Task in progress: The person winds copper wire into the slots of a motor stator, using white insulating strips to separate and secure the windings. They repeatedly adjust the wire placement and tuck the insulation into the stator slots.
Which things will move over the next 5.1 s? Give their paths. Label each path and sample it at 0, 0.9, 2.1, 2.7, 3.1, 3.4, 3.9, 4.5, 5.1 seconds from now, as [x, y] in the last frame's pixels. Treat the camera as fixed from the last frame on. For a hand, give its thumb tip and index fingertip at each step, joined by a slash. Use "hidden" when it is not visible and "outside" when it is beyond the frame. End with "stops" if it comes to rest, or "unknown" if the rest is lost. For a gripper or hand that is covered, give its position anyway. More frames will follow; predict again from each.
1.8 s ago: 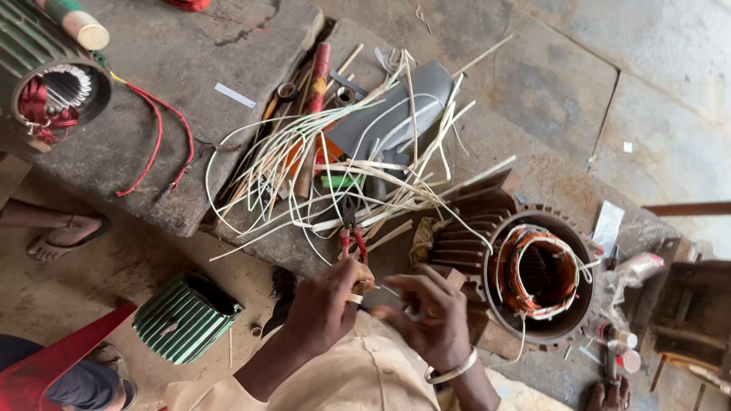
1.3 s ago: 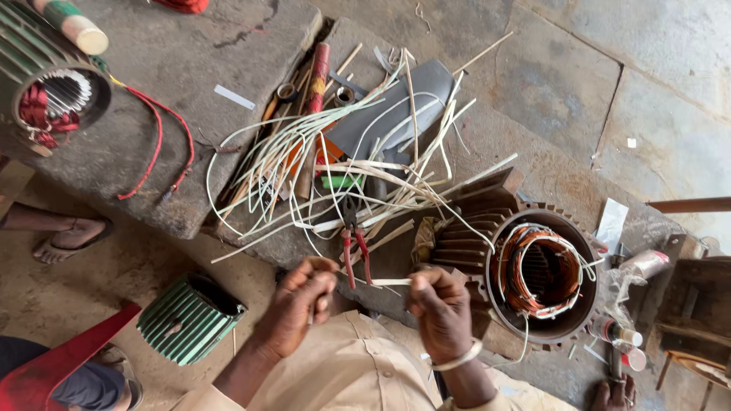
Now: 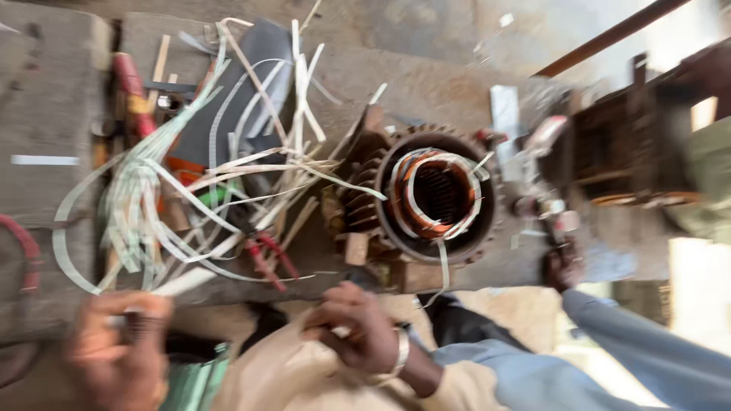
short white insulating sleeve piece: hidden [365, 312] [362, 271] [351, 229] [347, 223] [347, 215] hidden hidden hidden
left hand: [178, 305]/[171, 308] [335, 314]/[330, 298] [349, 241]/[351, 247] [367, 204]/[355, 211] [348, 199]/[340, 203] [363, 195]/[338, 195] [374, 204]/[329, 178] [358, 191]/[335, 178] [361, 221]/[351, 179]
right hand: [306, 337]/[310, 331] [364, 317]/[371, 308] [465, 290]/[478, 289] [490, 189]/[486, 176] [496, 197]/[489, 189] [495, 196]/[489, 188] [496, 197]/[491, 190] [501, 201]/[496, 191] [493, 202]/[490, 192]

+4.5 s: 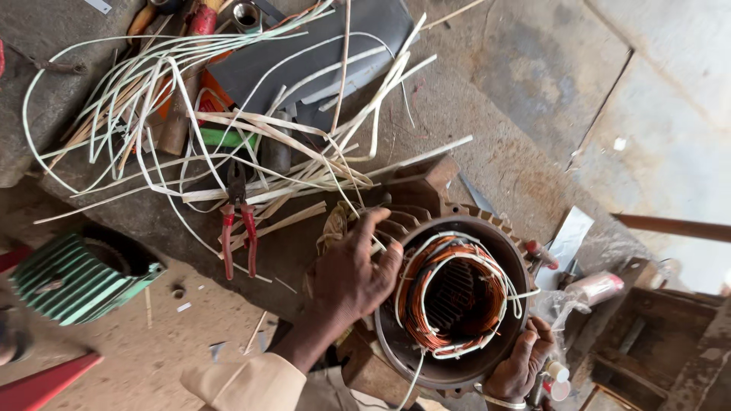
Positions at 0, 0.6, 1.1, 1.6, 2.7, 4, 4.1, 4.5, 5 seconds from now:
short white insulating sleeve piece: hidden hidden [372, 255] [365, 264] hidden [384, 273] [386, 274] hidden hidden
left hand: [400, 236]/[386, 203] [382, 262]/[401, 215] [382, 250]/[392, 224] [368, 259]/[376, 236] [351, 274]/[356, 257] [389, 263]/[396, 249] [392, 264]/[396, 250] [385, 259]/[385, 239] [384, 276]/[391, 248]
right hand: [534, 335]/[535, 320] [525, 328]/[527, 315] [517, 313]/[518, 298] [536, 314]/[536, 298] [546, 321]/[542, 311] [548, 327]/[544, 311] [546, 326]/[544, 309] [535, 325]/[534, 308] [529, 347]/[534, 332]

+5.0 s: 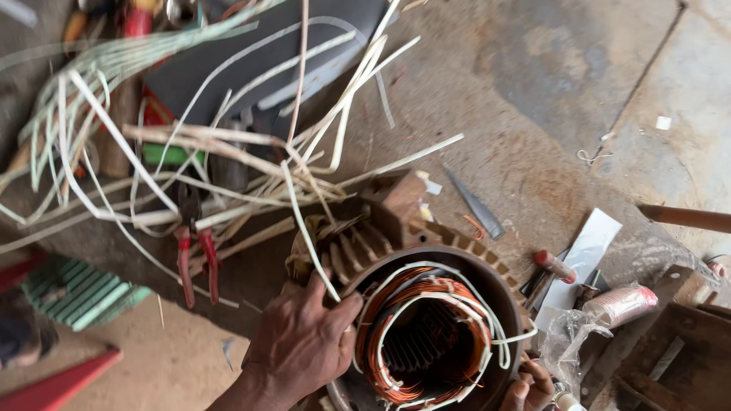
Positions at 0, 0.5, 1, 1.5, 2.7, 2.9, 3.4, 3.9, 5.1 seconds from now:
short white insulating sleeve piece: hidden hidden hidden [348, 315] [323, 312] [327, 309] [343, 309] hidden [342, 312]
left hand: [343, 325]/[353, 292] [344, 322]/[355, 293] [339, 312]/[353, 276] [354, 310]/[365, 284] [340, 357]/[343, 283] [346, 351]/[348, 275] [355, 356]/[364, 277] [347, 354]/[356, 288] [363, 325]/[356, 283]
right hand: [524, 387]/[532, 368] [536, 383]/[542, 368] [506, 381]/[517, 368] [525, 373]/[534, 348] [529, 364]/[532, 345] [519, 364]/[515, 339] [506, 367]/[503, 351] [504, 371]/[495, 352] [479, 356]/[492, 363]

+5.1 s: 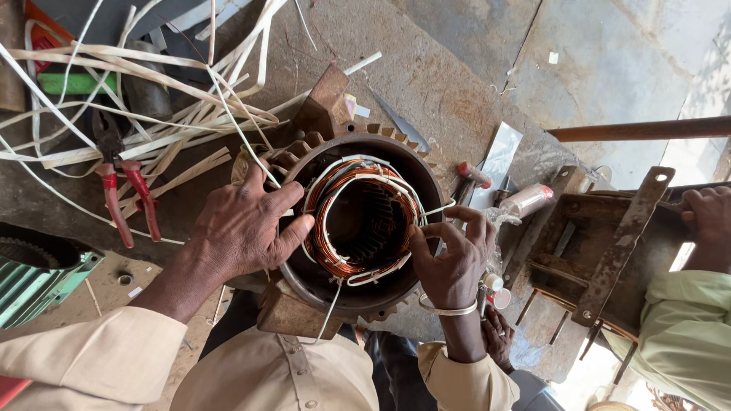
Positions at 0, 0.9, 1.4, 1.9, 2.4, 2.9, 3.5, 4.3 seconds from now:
left hand: [308, 219]/[296, 187] [296, 209]/[294, 182] [298, 216]/[290, 185] [297, 215]/[290, 183] [294, 213]/[288, 182] [297, 217]/[286, 183] [296, 225]/[289, 184] [291, 233]/[288, 181]
right hand: [413, 231]/[424, 234] [367, 287]/[380, 275] [362, 285]/[369, 269] [353, 284]/[363, 274] [364, 279]/[372, 269] [374, 287]/[379, 267] [365, 278]/[384, 272] [360, 275]/[374, 273]

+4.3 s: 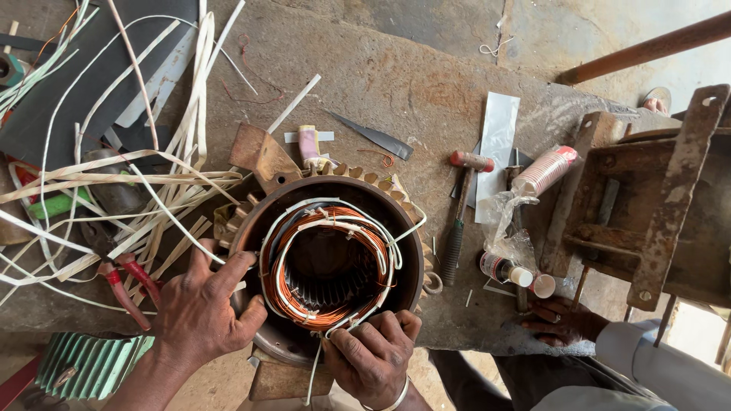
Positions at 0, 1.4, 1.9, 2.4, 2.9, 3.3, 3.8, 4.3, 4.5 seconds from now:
short white insulating sleeve piece: [239, 287] [242, 285] [256, 288] [259, 288] [259, 289] [259, 286] [252, 287] [256, 279] [259, 278]
left hand: [257, 299]/[247, 248] [258, 304]/[251, 249] [257, 300]/[257, 252] [253, 306]/[254, 262] [250, 300]/[244, 255] [248, 298]/[253, 258] [246, 303]/[257, 261] [253, 300]/[260, 251] [252, 294]/[261, 256]
right hand: [318, 335]/[329, 332] [318, 343]/[325, 337] [326, 354]/[351, 358] [327, 363]/[345, 373] [318, 367]/[332, 385] [323, 375]/[336, 385] [309, 281]/[262, 258] [290, 268]/[245, 256] [301, 295]/[261, 294]

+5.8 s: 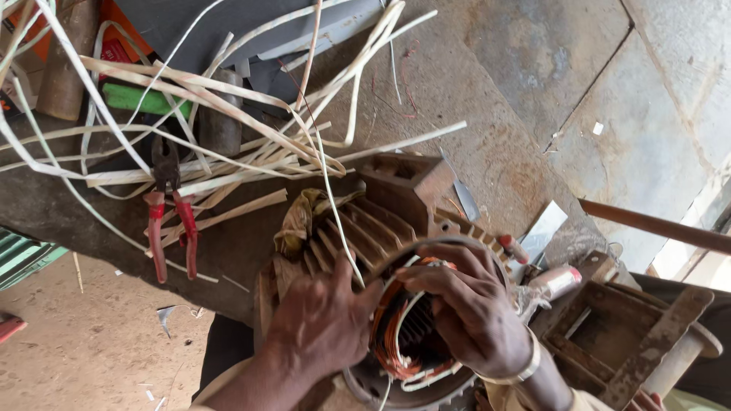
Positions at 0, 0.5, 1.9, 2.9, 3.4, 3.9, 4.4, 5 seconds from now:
short white insulating sleeve piece: hidden [358, 294] [356, 279] [334, 282] [345, 293] [353, 293] stops
left hand: [363, 300]/[370, 275] [389, 302]/[366, 258] [371, 295]/[360, 266] [364, 288]/[357, 250] [368, 300]/[356, 274] [372, 307]/[361, 275] [369, 302]/[360, 266] [365, 303]/[356, 271]
right hand: [437, 302]/[412, 282] [432, 324]/[403, 298] [433, 393]/[407, 383] [450, 407]/[471, 374] [455, 400]/[486, 356] [475, 368]/[466, 360] [425, 317]/[406, 295] outside/[401, 396]

